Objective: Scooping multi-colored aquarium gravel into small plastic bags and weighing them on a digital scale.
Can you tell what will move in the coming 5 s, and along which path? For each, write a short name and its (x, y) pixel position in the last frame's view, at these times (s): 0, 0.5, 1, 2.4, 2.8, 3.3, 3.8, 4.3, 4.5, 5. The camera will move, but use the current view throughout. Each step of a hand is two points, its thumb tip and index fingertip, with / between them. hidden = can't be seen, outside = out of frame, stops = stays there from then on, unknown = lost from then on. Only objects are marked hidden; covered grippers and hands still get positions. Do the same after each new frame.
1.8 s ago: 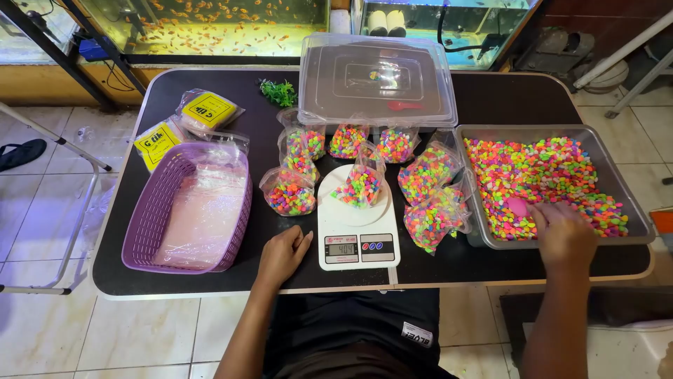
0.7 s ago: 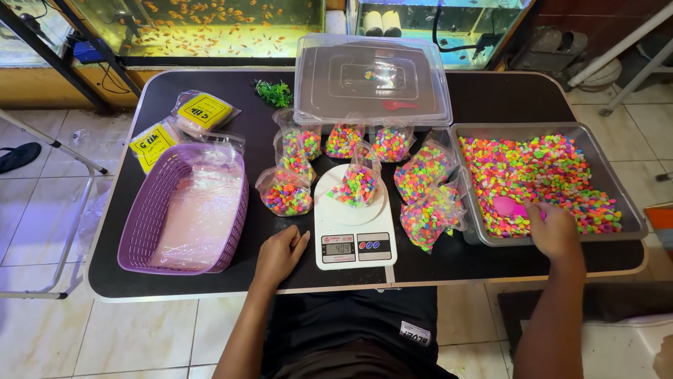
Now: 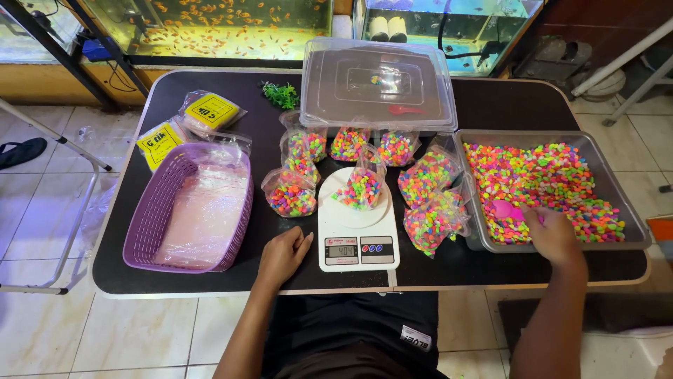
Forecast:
pink plastic scoop: (507, 211) (513, 204) (523, 188) (440, 173) (521, 220) (507, 215) stops
right hand: (522, 207)/(530, 211) (536, 202)/(546, 232) (545, 188)/(535, 199) (462, 186)/(460, 182) (535, 220)/(544, 221) (520, 239)/(526, 237) (404, 240)/(405, 226) (392, 198)/(376, 184) (383, 203)/(377, 188) (384, 197)/(377, 184)

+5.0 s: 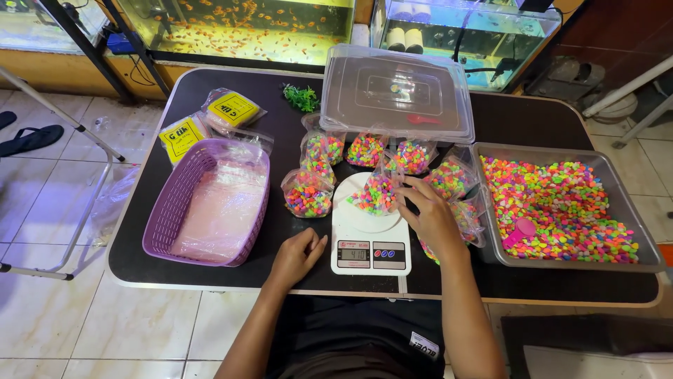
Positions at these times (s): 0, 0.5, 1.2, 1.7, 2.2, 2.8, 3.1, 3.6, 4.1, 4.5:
clear bag of colored gravel: (377, 193) (382, 193) (378, 194) (376, 198) (374, 229) (312, 251) (300, 239) (301, 224) stops
left hand: (324, 242)/(311, 251) (362, 204)/(386, 195) (361, 185)/(369, 188) (348, 191)/(351, 196) (353, 226)/(347, 224) (290, 248)/(283, 249) (277, 236)/(272, 236) (282, 226)/(275, 221) (234, 220)/(236, 196) (219, 228)/(206, 207)
right hand: (398, 206)/(393, 192) (401, 198)/(394, 191) (397, 198)/(395, 194) (405, 206)/(403, 207) (407, 237)/(406, 237) (343, 255)/(343, 256) (325, 246)/(327, 245) (328, 229)/(323, 226) (354, 240)/(348, 223) (494, 238)/(499, 229)

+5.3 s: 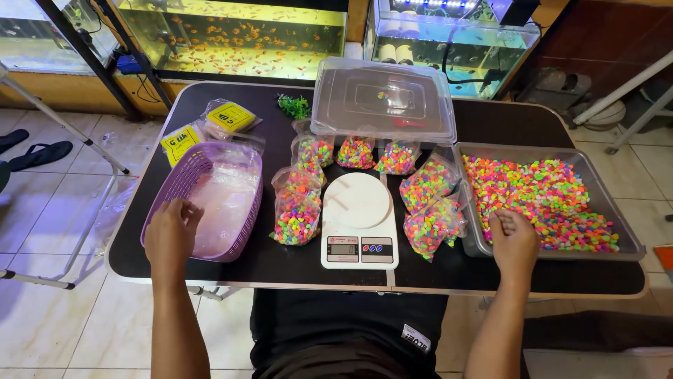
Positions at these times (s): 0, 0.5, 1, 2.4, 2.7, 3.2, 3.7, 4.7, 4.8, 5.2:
clear plastic zip bag: hidden (209, 198) (205, 173) (377, 259) (381, 272) (375, 270) (380, 275) (396, 284) (398, 284) (402, 274)
left hand: (198, 212)/(192, 211) (199, 211)/(198, 206) (184, 189)/(173, 185) (345, 254)/(329, 234) (354, 267)/(342, 245) (358, 270)/(347, 256) (366, 282)/(367, 277) (378, 312)/(377, 320) (383, 313)/(382, 317) (378, 297)/(382, 302)
right hand: (491, 218)/(496, 212) (490, 217)/(494, 212) (490, 217)/(491, 218) (384, 286)/(380, 292) (389, 294)/(387, 278) (398, 273)/(393, 272) (388, 282)/(388, 277) (412, 276)/(411, 271) (415, 275)/(416, 270) (420, 276)/(419, 267)

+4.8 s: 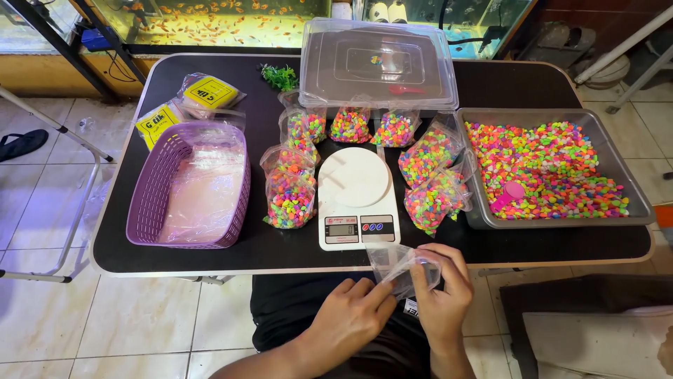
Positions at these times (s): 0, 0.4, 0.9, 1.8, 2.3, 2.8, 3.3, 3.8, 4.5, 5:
pink plastic scoop: (511, 193) (511, 193) (511, 193) (511, 193) (519, 185) (528, 181) (508, 164) (508, 168) (507, 166) (524, 156)
clear plastic zip bag: (400, 268) (403, 259) (402, 245) (379, 215) (375, 212) (369, 202) (364, 192) (363, 179) (368, 169) (368, 163)
left hand: (384, 299)/(384, 303) (379, 283)/(383, 288) (383, 267)/(396, 259) (360, 242)/(362, 243) (358, 241)/(361, 240) (352, 228)/(353, 233) (353, 220)/(349, 224) (347, 207)/(344, 202) (359, 185)/(350, 180) (357, 170)/(343, 179)
right hand: (417, 259)/(418, 254) (423, 260)/(422, 251) (419, 271)/(422, 238) (518, 210)/(500, 198) (523, 185)/(520, 181) (542, 170)/(549, 189) (527, 163)/(521, 180) (525, 172)/(518, 181) (520, 173)/(517, 173) (540, 162)/(536, 175)

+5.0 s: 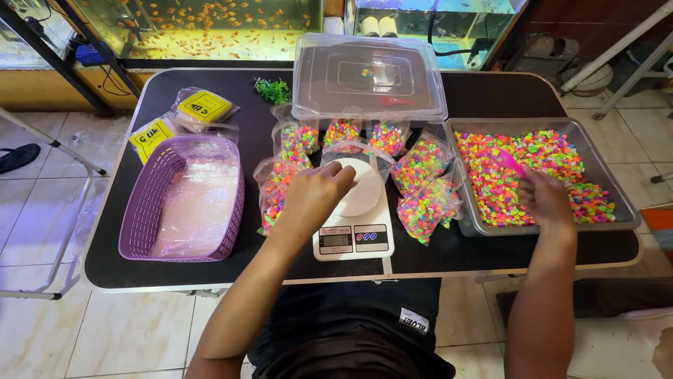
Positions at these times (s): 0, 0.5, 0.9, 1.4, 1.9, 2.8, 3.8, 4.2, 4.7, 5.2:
pink plastic scoop: (510, 162) (482, 151) (407, 161) (378, 169) (446, 149) (509, 175) (507, 177) (516, 166) (465, 151) (357, 159)
clear plastic zip bag: (360, 172) (366, 174) (371, 179) (370, 180) (362, 173) (355, 174) (356, 178) stops
left hand: (349, 179)/(336, 188) (355, 186)/(344, 189) (364, 191)/(358, 191) (368, 188)/(363, 189) (361, 179)/(346, 186) (353, 179)/(344, 181) (353, 189)/(353, 184) (351, 191)/(353, 181) (348, 191)/(353, 182) (352, 189)/(359, 180)
right hand: (527, 168)/(523, 180) (502, 155)/(500, 171) (433, 162)/(425, 165) (396, 170)/(398, 167) (467, 157)/(470, 154) (522, 173)/(522, 193) (519, 178)/(513, 196) (537, 174)/(526, 176) (493, 158)/(487, 178) (376, 158)/(375, 162)

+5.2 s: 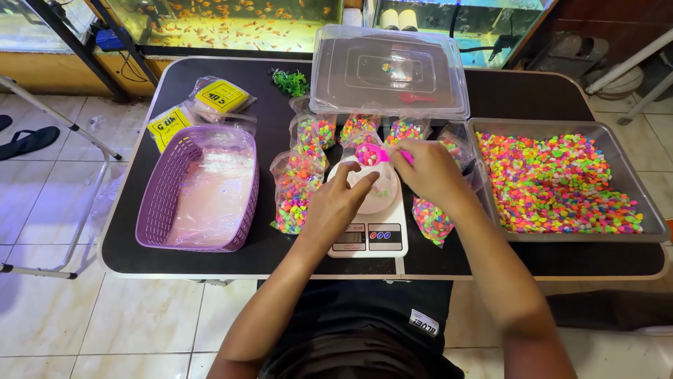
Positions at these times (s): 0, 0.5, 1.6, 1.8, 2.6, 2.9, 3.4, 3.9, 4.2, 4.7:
pink plastic scoop: (373, 155) (378, 150) (556, 181) (547, 181) (541, 182) (539, 179) (530, 178) (527, 182) (538, 175) (555, 161)
left hand: (367, 185)/(374, 176) (367, 184)/(374, 173) (361, 170)/(360, 149) (362, 172)/(359, 159) (360, 177)/(357, 177) (362, 179)/(357, 180) stops
right hand: (393, 154)/(391, 158) (396, 158)/(400, 157) (564, 172)/(579, 179) (555, 173)/(557, 195) (553, 175)/(553, 203) (550, 175)/(550, 202) (543, 176)/(540, 197) (543, 181)/(542, 204) (555, 174)/(554, 179) (577, 169)/(570, 184)

